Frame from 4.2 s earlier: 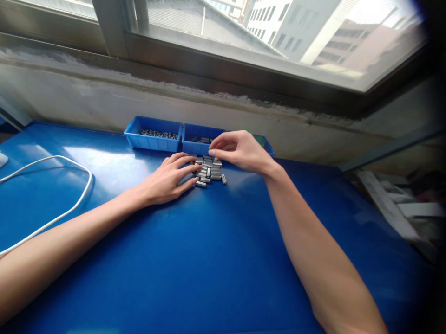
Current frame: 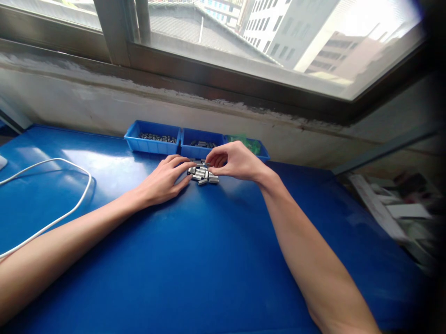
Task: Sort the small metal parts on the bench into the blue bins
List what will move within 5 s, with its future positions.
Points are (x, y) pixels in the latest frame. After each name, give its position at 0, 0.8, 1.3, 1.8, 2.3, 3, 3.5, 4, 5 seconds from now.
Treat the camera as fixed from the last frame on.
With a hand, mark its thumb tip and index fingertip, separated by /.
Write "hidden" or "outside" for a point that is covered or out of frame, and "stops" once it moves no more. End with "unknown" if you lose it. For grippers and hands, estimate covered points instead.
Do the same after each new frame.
small metal cylinder: (203, 182) (203, 182) (202, 182) (205, 171) (213, 141) hidden hidden hidden hidden
small metal cylinder: hidden hidden hidden (192, 178) (191, 171) (187, 160) (187, 164) (199, 151) (212, 144)
left hand: (192, 177)/(198, 165) (192, 182)/(198, 177) (191, 181)/(196, 178) (193, 181)/(193, 179) (191, 172)/(189, 172) (184, 157)/(184, 162) (186, 159)/(184, 167) (186, 164)/(192, 162) (185, 172)/(186, 173)
right hand: (210, 171)/(206, 166) (208, 167)/(206, 164) (208, 185)/(205, 185) (204, 174)/(203, 171) (212, 145)/(214, 144) (194, 162)/(193, 159) (187, 168)/(188, 166) (200, 150)/(202, 149) (212, 145)/(212, 144)

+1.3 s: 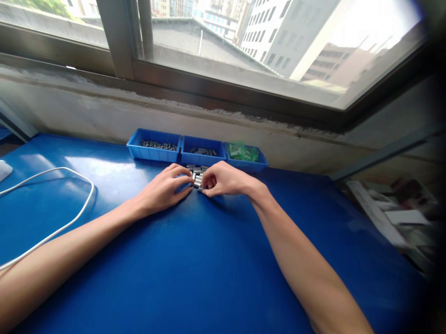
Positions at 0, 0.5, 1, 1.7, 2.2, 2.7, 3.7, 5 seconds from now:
small metal cylinder: (201, 189) (204, 178) (212, 149) hidden hidden hidden hidden hidden
small metal cylinder: hidden (192, 185) (191, 178) (187, 167) (187, 171) (198, 158) (212, 152) hidden
small metal cylinder: hidden hidden hidden hidden hidden hidden (186, 176) (193, 164)
left hand: (191, 188)/(195, 185) (193, 188)/(192, 185) (191, 179)/(189, 178) (184, 165)/(184, 170) (186, 167)/(184, 174) (186, 171)/(192, 169) (185, 179)/(186, 180) (195, 164)/(192, 164)
right hand: (208, 192)/(205, 192) (203, 182)/(202, 178) (211, 153)/(213, 152) (194, 169)/(193, 167) (187, 176)/(188, 173) (199, 158)/(202, 157) (211, 153)/(211, 151) (194, 166)/(195, 166)

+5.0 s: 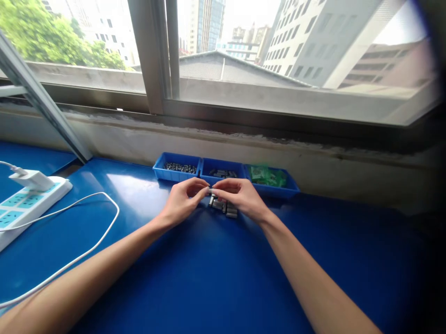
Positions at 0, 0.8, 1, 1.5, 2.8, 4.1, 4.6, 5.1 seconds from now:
small metal cylinder: (211, 190) (228, 179) hidden hidden hidden hidden hidden hidden
left hand: (212, 190)/(210, 188) (210, 198)/(216, 193) (209, 198)/(214, 194) (210, 196)/(211, 193) (211, 186)/(209, 178) (207, 198)/(214, 194) (204, 196)/(214, 197) (209, 194)/(212, 189)
right hand: (212, 193)/(213, 191) (229, 172)/(229, 169) (231, 181)/(228, 178) (225, 190)/(222, 190) (211, 200)/(210, 187) (230, 177)/(229, 177) (228, 180)/(226, 180) (227, 181)/(224, 180)

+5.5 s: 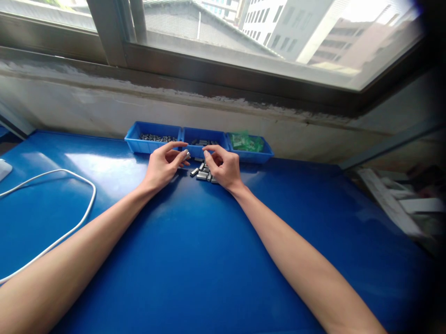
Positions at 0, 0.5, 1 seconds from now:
small metal cylinder: (187, 155) (194, 161) (214, 144)
left hand: (192, 152)/(189, 146) (197, 160)/(190, 147) (197, 177)/(203, 171)
right hand: (205, 153)/(202, 152) (194, 165)/(192, 160) (215, 143)/(215, 144)

